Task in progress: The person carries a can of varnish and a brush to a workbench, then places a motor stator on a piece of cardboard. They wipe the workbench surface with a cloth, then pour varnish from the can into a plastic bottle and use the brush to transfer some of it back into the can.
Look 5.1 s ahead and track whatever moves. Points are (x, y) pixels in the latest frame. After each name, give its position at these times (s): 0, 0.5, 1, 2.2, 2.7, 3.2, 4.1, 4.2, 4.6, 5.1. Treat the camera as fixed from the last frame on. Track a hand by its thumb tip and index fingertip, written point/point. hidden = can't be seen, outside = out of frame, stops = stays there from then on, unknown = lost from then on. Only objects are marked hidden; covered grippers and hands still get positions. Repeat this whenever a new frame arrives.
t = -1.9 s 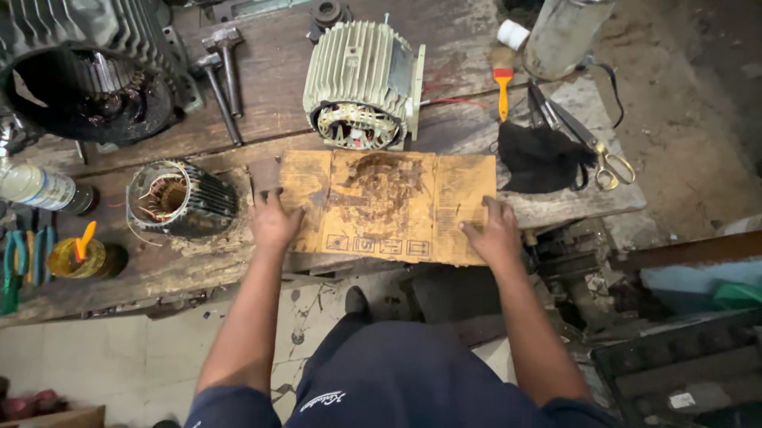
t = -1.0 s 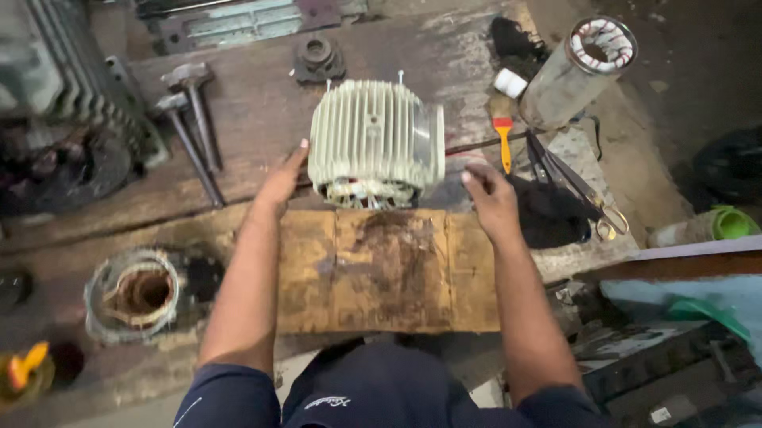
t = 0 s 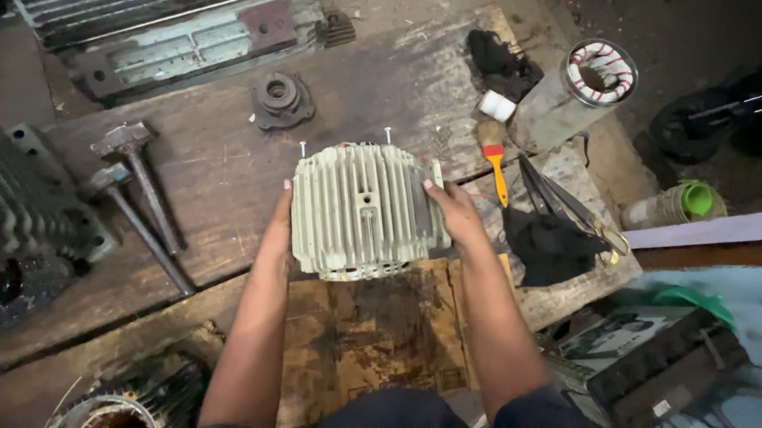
stained brown cardboard sheet: (381, 327) (381, 327) (381, 327) (381, 327) (381, 327) (388, 328) (382, 341) (388, 340) (389, 336) (398, 345)
pale green finned motor stator: (367, 208) (368, 217) (377, 249) (379, 336) (388, 299) (375, 285) (370, 279) (372, 281) (392, 294) (404, 320)
left hand: (287, 186)/(320, 186) (290, 184)/(318, 178) (263, 214)/(303, 202) (327, 420)/(355, 368) (348, 388)/(374, 359) (282, 386)/(234, 375) (261, 337)/(283, 318) (263, 330)/(286, 312) (268, 342)/(304, 317) (280, 353)/(315, 333)
right hand: (429, 185)/(423, 187) (433, 189)/(427, 186) (469, 217)/(465, 207) (351, 274)/(352, 256) (347, 220)/(349, 210) (495, 292)/(513, 274) (473, 269)/(458, 255) (467, 272)/(452, 258) (467, 286)/(451, 273) (478, 291)/(458, 277)

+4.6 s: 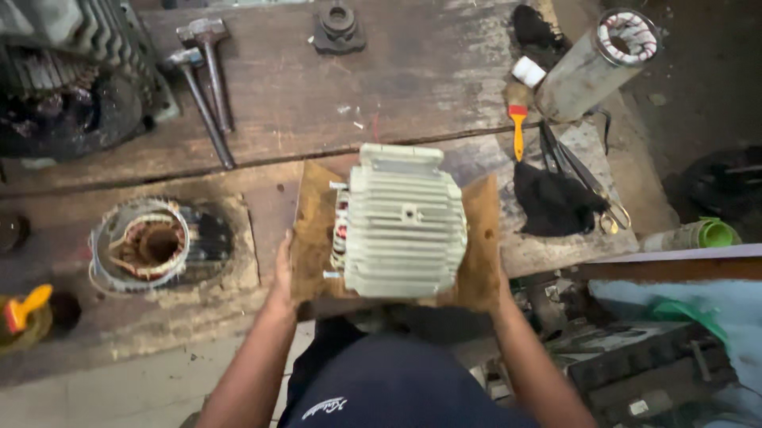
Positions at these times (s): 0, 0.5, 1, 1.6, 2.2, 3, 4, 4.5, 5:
stained brown cardboard sheet: (395, 256) (400, 258) (398, 254) (386, 252) (390, 253) (400, 178) (439, 131) (434, 131) (432, 130)
pale green finned motor stator: (405, 226) (410, 249) (399, 224) (403, 235) (406, 239) (438, 170) (451, 90) (451, 75) (446, 84)
left hand: (289, 231)/(323, 224) (295, 250)/(329, 245) (323, 291)/(328, 291) (320, 290)/(326, 284) (351, 315)/(349, 308) (359, 204)/(350, 173) (383, 93)/(361, 80) (377, 91)/(365, 93) (409, 135)/(383, 116)
right hand: (475, 232)/(461, 221) (484, 231)/(468, 221) (481, 221)/(460, 212) (470, 231)/(444, 223) (466, 258)/(449, 241) (486, 211)/(470, 201) (524, 170)/(499, 186) (530, 81)/(550, 61) (514, 137)/(509, 134)

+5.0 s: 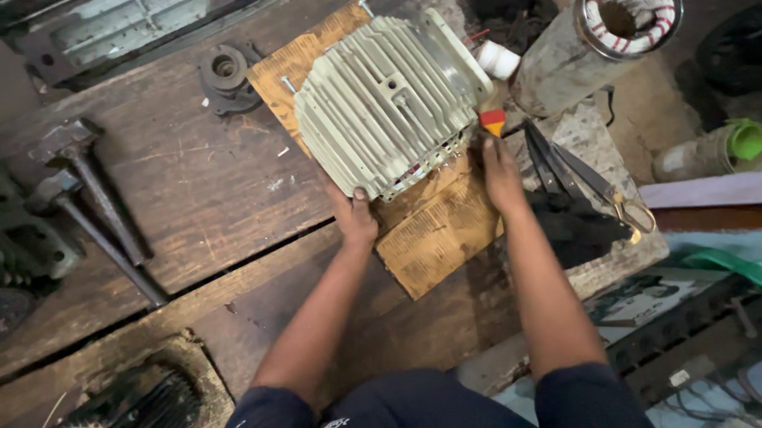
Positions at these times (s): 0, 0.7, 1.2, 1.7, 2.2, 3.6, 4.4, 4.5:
stained brown cardboard sheet: (387, 160) (378, 159) (384, 157) (383, 99) (387, 86) (378, 73) (376, 63) (376, 63)
pale green finned motor stator: (388, 105) (393, 110) (379, 84) (382, 27) (383, 5) outside stops
yellow and red paintbrush: (493, 122) (493, 122) (493, 122) (493, 122) (493, 122) (493, 122) (505, 168) (503, 168)
left hand: (359, 190)/(324, 164) (360, 201)/(318, 163) (337, 165)/(302, 133) (326, 73)/(295, 42) (335, 36)/(299, 13) (382, 209)/(356, 170) outside outside
right hand: (489, 141)/(483, 132) (501, 104)/(466, 112) (482, 94)/(471, 101) (484, 20)/(452, 34) outside/(464, 16) (422, 145)/(451, 100) (472, 189)/(481, 178) (442, 198)/(451, 190)

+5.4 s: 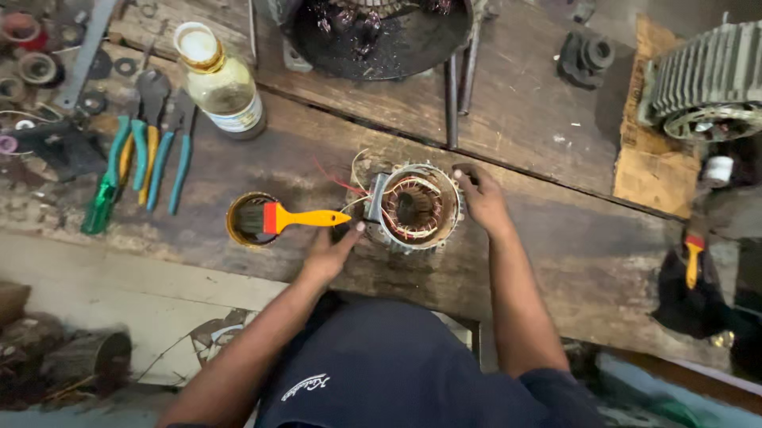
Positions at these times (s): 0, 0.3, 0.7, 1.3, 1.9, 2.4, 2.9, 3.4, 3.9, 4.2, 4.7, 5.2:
small grey stator with lead wires: (414, 207) (415, 210) (416, 210) (463, 243) (412, 210) (396, 205) (404, 209) (482, 231) (604, 160) (591, 162) (600, 162) (603, 163)
small dirty cardboard scrap: (393, 196) (393, 196) (393, 196) (393, 196) (393, 196) (377, 216) (375, 198) (444, 217) (544, 192) (528, 190) stops
dark round metal end cover: (585, 58) (585, 58) (585, 58) (585, 58) (585, 58) (585, 58) (585, 58) (585, 58) (585, 58) (585, 58) (556, 75) (556, 118)
left hand: (359, 229)/(343, 220) (355, 242)/(359, 256) (360, 233)/(402, 254) (443, 260)/(412, 237) (402, 240)/(358, 214) (348, 218)/(345, 218) (371, 219)/(357, 206) (451, 230)/(435, 212) (580, 148)/(556, 145) (559, 83)/(547, 41) (532, 99)/(546, 60) (571, 216)/(545, 161)
right hand: (459, 172)/(458, 166) (446, 145)/(429, 148) (386, 170)/(393, 179) (502, 238)/(491, 202) (453, 198)/(442, 169) (419, 175)/(421, 170) (423, 169)/(415, 170) (501, 207)/(485, 209) (613, 160)/(586, 170) (611, 172)/(589, 171) (604, 185)/(599, 179) (606, 187)/(601, 182)

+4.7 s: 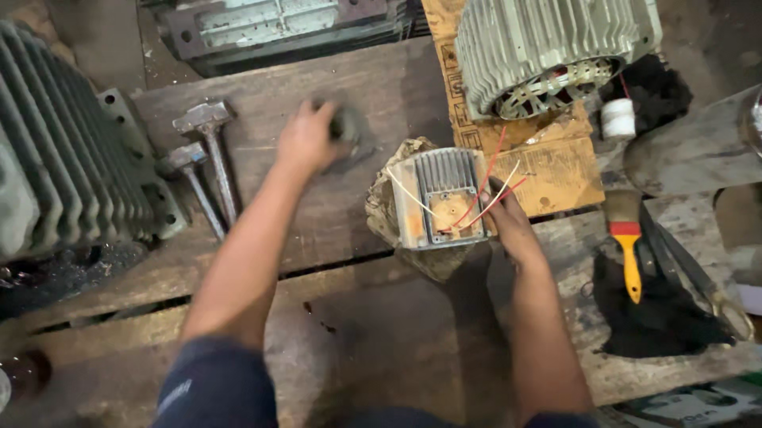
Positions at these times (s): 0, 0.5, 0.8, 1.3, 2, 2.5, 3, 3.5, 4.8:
small grey stator with lead wires: (441, 197) (446, 199) (426, 172) (405, 61) (416, 53) (412, 75) stops
small dirty cardboard scrap: (426, 226) (426, 226) (409, 200) (402, 126) (406, 116) (401, 119) stops
dark round metal end cover: (337, 128) (285, 240) (285, 240) (285, 240) (285, 240) (285, 240) (286, 247) (540, 250) (577, 246)
black cloth: (652, 309) (652, 309) (652, 309) (652, 309) (652, 309) (652, 309) (652, 309) (652, 309) (695, 360)
left hand: (348, 150)/(338, 102) (428, 283)/(373, 230) (397, 207)/(375, 177) (370, 72)/(342, 69) (383, 54)/(360, 53) (321, 234)/(289, 209) (293, 378)/(277, 348) (298, 417)/(287, 385) (323, 410)/(321, 377)
right hand: (486, 196)/(491, 179) (491, 197)/(495, 182) (473, 175)/(467, 165) (450, 57)/(439, 54) (444, 90)/(458, 69) (386, 248)/(398, 218) (282, 257)/(283, 204) (530, 246)/(572, 206) outside

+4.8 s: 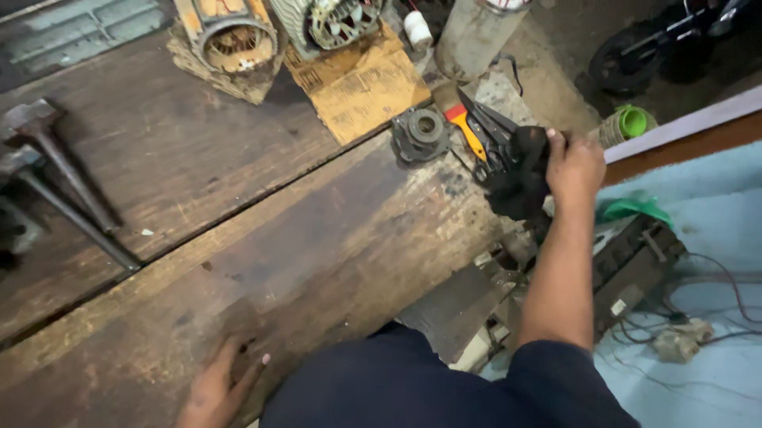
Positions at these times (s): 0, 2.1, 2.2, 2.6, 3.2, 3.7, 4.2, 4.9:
black cloth: (519, 178) (487, 146) stops
grey-brown wiping rag: hidden outside outside (355, 175) (345, 196) (300, 219) (292, 221) (310, 214)
right hand: (550, 133)/(561, 138) outside outside (370, 124)/(358, 97) (332, 216)/(324, 199) (264, 255)/(236, 250) (254, 254)/(221, 247) (250, 233)/(236, 223)

